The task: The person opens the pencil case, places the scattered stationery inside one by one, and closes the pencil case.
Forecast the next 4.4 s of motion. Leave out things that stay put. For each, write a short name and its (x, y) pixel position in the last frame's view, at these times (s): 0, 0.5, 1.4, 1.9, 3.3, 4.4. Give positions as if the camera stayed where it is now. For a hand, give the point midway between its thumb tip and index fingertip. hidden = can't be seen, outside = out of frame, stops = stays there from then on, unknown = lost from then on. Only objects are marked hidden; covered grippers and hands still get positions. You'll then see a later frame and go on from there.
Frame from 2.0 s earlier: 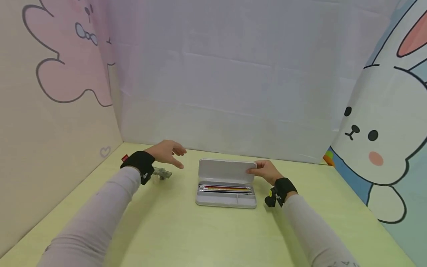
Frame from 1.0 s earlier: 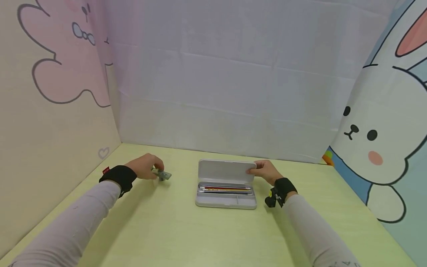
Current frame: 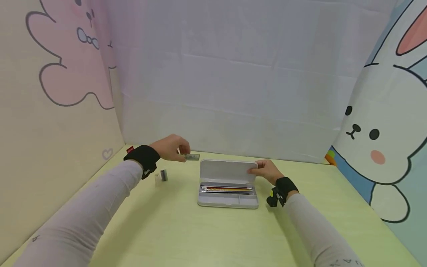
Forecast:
flat gray-green rectangular lead case: (190, 157) (220, 154) (230, 191) (231, 199) (223, 200) (223, 200)
left hand: (187, 158) (215, 156) (227, 192) (227, 199) (201, 174) (155, 177)

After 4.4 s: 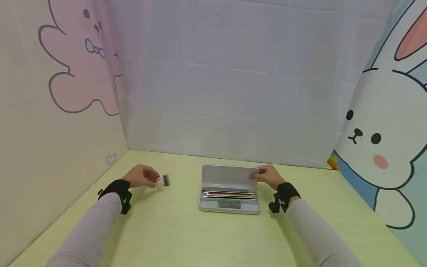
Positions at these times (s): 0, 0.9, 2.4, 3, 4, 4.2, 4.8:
small beige eraser: (160, 184) (160, 185) (212, 157) (247, 183) (249, 203) stops
left hand: (157, 182) (160, 187) (210, 156) (245, 184) (248, 202) (248, 203) (249, 199)

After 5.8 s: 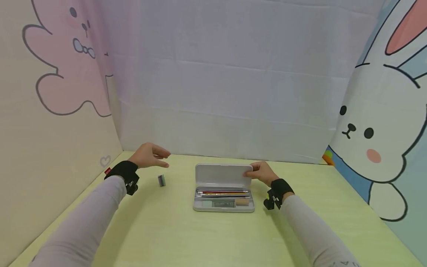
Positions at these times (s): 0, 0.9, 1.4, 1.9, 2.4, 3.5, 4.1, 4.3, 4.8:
small purple and gray eraser: (161, 180) (162, 180) (157, 155) (177, 148) (216, 156) (250, 198) (248, 202) stops
left hand: (169, 161) (160, 181) (156, 155) (175, 147) (214, 155) (249, 198) (246, 202) (245, 204) (243, 205)

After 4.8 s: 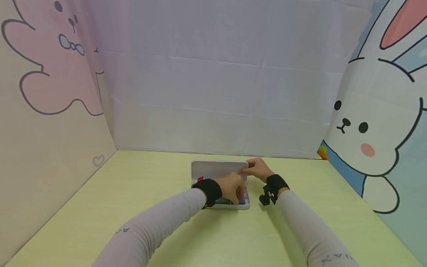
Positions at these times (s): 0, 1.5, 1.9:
left hand: (239, 202) (199, 149) (199, 153)
right hand: (239, 171) (245, 152) (245, 156)

